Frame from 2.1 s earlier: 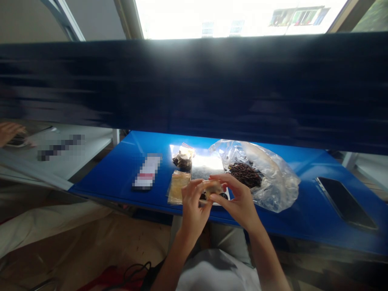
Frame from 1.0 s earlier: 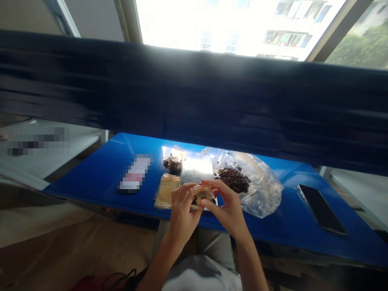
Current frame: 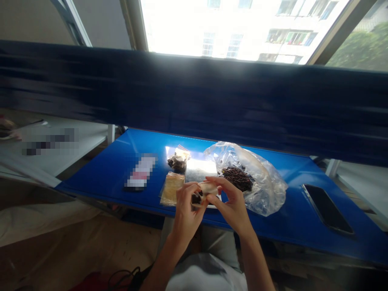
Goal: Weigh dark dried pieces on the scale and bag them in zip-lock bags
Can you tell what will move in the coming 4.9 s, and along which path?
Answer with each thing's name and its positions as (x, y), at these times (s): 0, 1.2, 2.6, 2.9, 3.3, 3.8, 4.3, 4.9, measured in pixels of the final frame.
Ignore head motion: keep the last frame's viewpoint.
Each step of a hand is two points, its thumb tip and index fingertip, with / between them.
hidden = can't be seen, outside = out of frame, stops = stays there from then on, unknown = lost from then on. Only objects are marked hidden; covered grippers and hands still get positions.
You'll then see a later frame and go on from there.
small translucent plastic cup: (209, 188) (210, 188) (240, 178) (229, 181) (232, 199) stops
small clear zip-lock bag: (197, 200) (198, 199) (195, 197) (198, 205) (194, 202) (203, 205) (209, 206) (206, 206)
left hand: (206, 196)/(201, 189) (207, 197)/(200, 192) (203, 197)/(197, 178) (200, 192)/(196, 178) (181, 183)/(192, 175) (216, 204)/(212, 196) (214, 204)/(219, 198) (217, 207)/(217, 192)
right hand: (205, 194)/(205, 180) (207, 193)/(207, 178) (236, 181)/(236, 167) (227, 185)/(231, 171) (229, 203)/(226, 192) (231, 197)/(230, 185) (199, 220)/(202, 219) (202, 206)/(202, 205)

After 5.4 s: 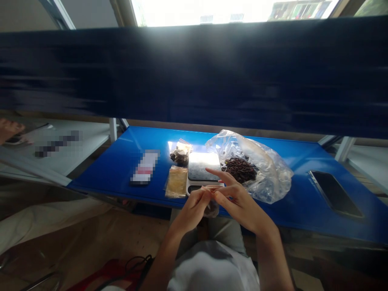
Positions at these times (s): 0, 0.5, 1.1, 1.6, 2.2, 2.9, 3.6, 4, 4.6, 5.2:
small clear zip-lock bag: (210, 205) (205, 210) (208, 208) (204, 195) (207, 191) stops
left hand: (215, 190)/(226, 194) (209, 186)/(211, 207) (208, 185)/(223, 197) (193, 177)/(213, 187) (197, 181)/(203, 184) (191, 180)/(196, 185) (194, 183)/(196, 186) (196, 182)/(199, 186) (203, 187)/(205, 187) (200, 184)/(202, 185)
right hand: (210, 195)/(203, 204) (204, 201)/(199, 213) (204, 201)/(199, 207) (210, 189)/(209, 183) (216, 177)/(214, 179) (217, 179)/(216, 183) (217, 178)/(216, 183) (214, 187)/(212, 184) (209, 186)/(210, 187) (213, 183)/(208, 186)

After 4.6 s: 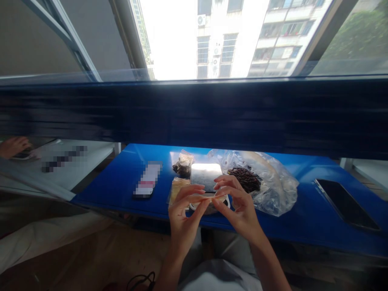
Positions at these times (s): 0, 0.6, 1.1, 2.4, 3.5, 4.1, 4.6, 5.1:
small translucent plastic cup: hidden hidden hidden hidden (240, 201) (209, 172) (207, 178) (208, 177)
small clear zip-lock bag: (209, 205) (208, 204) (207, 207) (207, 202) (184, 163) (185, 165) (183, 162) (183, 162)
left hand: (207, 200)/(208, 201) (203, 198)/(205, 199) (199, 199)/(206, 198) (204, 201)/(205, 204) (178, 154)/(181, 151) (188, 157)/(190, 159) (175, 151)/(177, 150) (174, 152)/(177, 151)
right hand: (212, 200)/(213, 201) (216, 196)/(212, 199) (219, 195)/(213, 199) (210, 198)/(210, 201) (238, 206)/(234, 193) (206, 175)/(208, 163) (206, 181)/(208, 166) (243, 183)/(245, 175)

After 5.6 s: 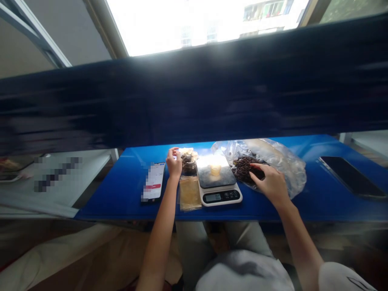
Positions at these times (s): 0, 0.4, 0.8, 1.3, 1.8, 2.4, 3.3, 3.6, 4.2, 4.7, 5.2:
pinch of dark dried pieces: hidden hidden hidden hidden hidden hidden hidden hidden (256, 167) (219, 160) (215, 167)
left hand: (176, 151)/(179, 149) (178, 151)/(181, 149) (179, 153)/(183, 151) (182, 155)/(185, 155) (181, 154)/(183, 156) (180, 155)/(184, 154) (177, 154)/(181, 153) (177, 154)/(180, 153) (178, 154)/(182, 152) (179, 154)/(183, 154) (181, 154)/(183, 156)
right hand: (251, 172)/(250, 165) (252, 169)/(250, 166) (251, 169)/(252, 165) (257, 173)/(259, 166) (257, 173)/(260, 164) (261, 175)/(263, 166) (260, 173)/(259, 169) (257, 169)/(259, 161) (254, 167)/(259, 164) (220, 161)/(219, 159) (217, 166)/(211, 160)

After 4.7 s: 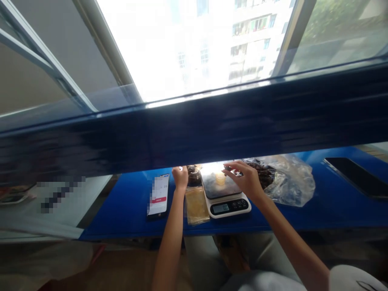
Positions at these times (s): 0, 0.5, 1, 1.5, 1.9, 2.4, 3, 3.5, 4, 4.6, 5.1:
pinch of dark dried pieces: (223, 168) (219, 175) stops
right hand: (224, 170)/(223, 167) (222, 174)/(215, 169) (203, 159)/(202, 156) (209, 158)/(208, 155) (221, 171)/(219, 169) (232, 176)/(225, 173) (241, 173)/(237, 165) (248, 178)/(249, 170) (250, 179)/(250, 178) (257, 185)/(255, 176) (257, 184)/(256, 177)

